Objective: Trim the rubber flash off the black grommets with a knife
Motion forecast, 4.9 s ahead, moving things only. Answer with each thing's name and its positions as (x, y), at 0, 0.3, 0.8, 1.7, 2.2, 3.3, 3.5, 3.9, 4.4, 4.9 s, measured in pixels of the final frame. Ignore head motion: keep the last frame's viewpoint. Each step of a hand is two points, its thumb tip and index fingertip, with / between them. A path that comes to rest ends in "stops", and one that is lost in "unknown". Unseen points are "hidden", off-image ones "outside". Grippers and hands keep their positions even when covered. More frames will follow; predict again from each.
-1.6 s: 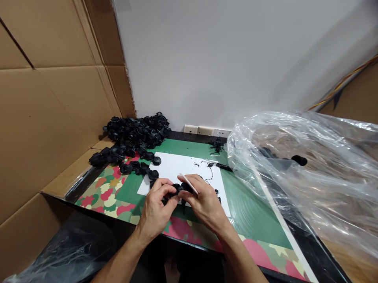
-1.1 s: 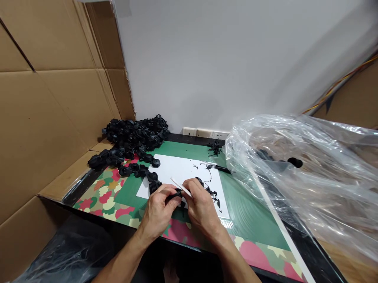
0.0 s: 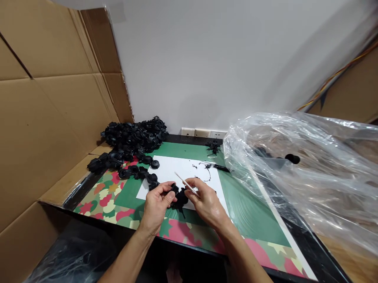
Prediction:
white-wrapped trimming knife: (187, 185) (182, 183) (221, 194) (181, 189) (218, 215) (225, 189) (218, 186) (188, 184) (224, 188) (223, 192)
left hand: (177, 191)/(175, 192) (179, 194)/(177, 194) (176, 188)/(175, 186) (177, 191)/(179, 194) (178, 193)/(180, 198) (175, 191)/(176, 196) (175, 190)/(176, 194) (176, 191)/(177, 194) (173, 189)/(175, 194) (176, 190)/(178, 199)
right hand: (188, 191)/(183, 186) (184, 189)/(184, 196) (209, 174)/(206, 180) (186, 191)/(183, 195) (206, 179)/(202, 181) (204, 186)/(202, 201) (202, 184)/(198, 202) (187, 189)/(179, 190) (215, 184)/(192, 189) (194, 188)/(186, 192)

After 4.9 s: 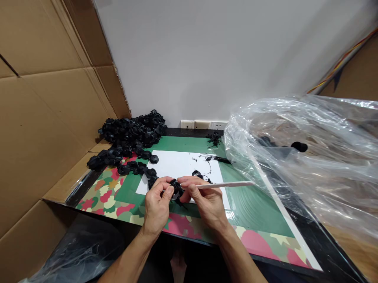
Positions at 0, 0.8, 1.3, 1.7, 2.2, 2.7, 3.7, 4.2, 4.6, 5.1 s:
white-wrapped trimming knife: (220, 186) (223, 186) (221, 190) (217, 189) (219, 195) (206, 216) (246, 211) stops
left hand: (172, 185)/(175, 194) (171, 185)/(174, 192) (171, 186)/(175, 193) (170, 186)/(173, 192) (171, 187)/(175, 193) (172, 185)/(173, 190) (172, 184)/(174, 191) (171, 188)/(172, 191) (173, 187)/(172, 188) (170, 184)/(169, 186)
right hand: (189, 183)/(182, 187) (206, 180)/(186, 180) (186, 188)/(183, 190) (185, 187)/(180, 189) (185, 190)/(179, 189) (182, 191)/(173, 190) (231, 179)/(222, 181) (234, 181)/(225, 178) unknown

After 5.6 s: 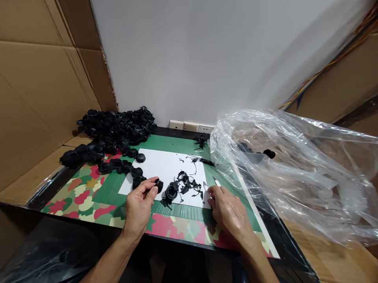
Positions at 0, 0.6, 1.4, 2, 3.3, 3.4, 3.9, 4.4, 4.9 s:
black rubber grommet: (158, 186) (160, 191) (167, 195) (168, 197) (170, 195) (170, 195) (169, 194) (169, 194) (160, 188)
white-wrapped trimming knife: (217, 185) (213, 210) (208, 197) (204, 198) (218, 204) (212, 202) (226, 197) (215, 203) (211, 196)
left hand: (158, 186)/(157, 187) (159, 189)/(157, 190) (165, 194)/(163, 197) (166, 194)/(163, 196) (169, 194)/(166, 194) (169, 193)/(166, 193) (166, 192)/(163, 190) (168, 192)/(164, 191) (159, 185)/(154, 190)
right hand: (214, 198)/(208, 195) (213, 193)/(208, 183) (183, 192)/(174, 192) (181, 192)/(172, 193) (193, 193)/(182, 187) (188, 193)/(179, 187) (196, 190)/(189, 187) (188, 193)/(180, 187) (186, 191)/(178, 191)

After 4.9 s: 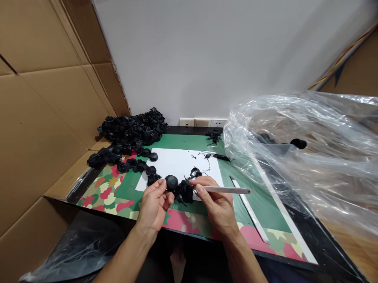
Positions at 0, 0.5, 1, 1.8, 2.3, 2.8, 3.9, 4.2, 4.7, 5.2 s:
black rubber grommet: (171, 183) (172, 182) (183, 199) (173, 184) (179, 186) (182, 186) (175, 184) (175, 186) (178, 185) (179, 185)
white-wrapped trimming knife: (221, 189) (185, 181) (198, 166) (221, 201) (222, 194) (224, 185) stops
black-handled trimming tool: (221, 157) (221, 157) (221, 157) (221, 157) (221, 157) (221, 157) (212, 153) (217, 136) (213, 171) (221, 198)
left hand: (170, 180)/(166, 184) (171, 178)/(168, 183) (178, 185)/(175, 196) (171, 181)/(171, 185) (179, 187)/(178, 185) (180, 188)/(184, 188) (172, 184)/(172, 182) (173, 185)/(172, 183) (176, 186)/(173, 186) (178, 186)/(176, 187)
right hand: (197, 185)/(190, 185) (181, 184)/(178, 188) (199, 178)/(196, 186) (218, 190)/(208, 187) (201, 183)/(193, 181) (192, 183)/(185, 178) (215, 154)/(208, 153) (222, 143)/(217, 135) (208, 162)/(204, 157) (209, 198)/(204, 182)

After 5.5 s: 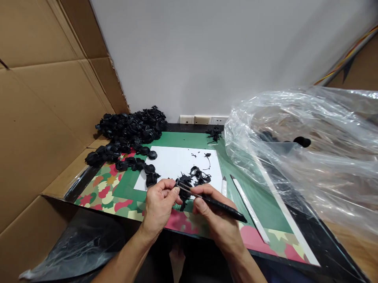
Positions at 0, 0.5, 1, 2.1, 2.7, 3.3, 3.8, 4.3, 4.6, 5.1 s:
black rubber grommet: (181, 187) (181, 187) (183, 186) (182, 187) (177, 186) (179, 187) (179, 187) (181, 187) (177, 187) (174, 186)
black-handled trimming tool: (217, 204) (216, 208) (219, 205) (209, 217) (218, 196) (218, 198) (217, 197) (220, 200) (240, 197) (219, 196)
left hand: (181, 187)/(177, 188) (181, 189)/(177, 189) (182, 189)/(179, 190) (180, 191)/(177, 194) (177, 185)/(176, 185) (179, 185)/(178, 187) (178, 185)/(178, 189) (182, 188)/(181, 189) (177, 187)/(175, 188) (174, 184)/(174, 185)
right hand: (195, 199)/(193, 195) (193, 199)/(187, 189) (193, 198)/(190, 192) (198, 191)/(190, 188) (191, 191)/(188, 186) (191, 193)/(188, 189) (190, 195)/(187, 192) (191, 195)/(185, 192) (210, 182)/(206, 178) (192, 192)/(189, 186)

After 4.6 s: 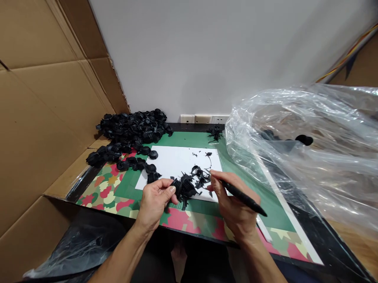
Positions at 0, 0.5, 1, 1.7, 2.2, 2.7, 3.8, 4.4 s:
black rubber grommet: (178, 186) (174, 185) (175, 186) (171, 186) (172, 184) (167, 181) (171, 182) (170, 184)
black-handled trimming tool: (241, 196) (221, 195) (217, 198) (213, 197) (212, 195) (224, 182) (183, 183) (177, 196)
left hand: (178, 186)/(176, 188) (174, 184)/(175, 185) (174, 185)/(173, 183) (169, 181)/(170, 183) (169, 180)/(171, 183) (164, 176)/(159, 182) (168, 173)/(170, 177) (172, 181)/(171, 177)
right hand: (211, 181)/(207, 177) (193, 191)/(190, 185) (190, 194)/(187, 189) (187, 193)/(184, 188) (187, 190)/(183, 185) (201, 179)/(198, 183) (179, 186)/(177, 184) (184, 189)/(180, 192)

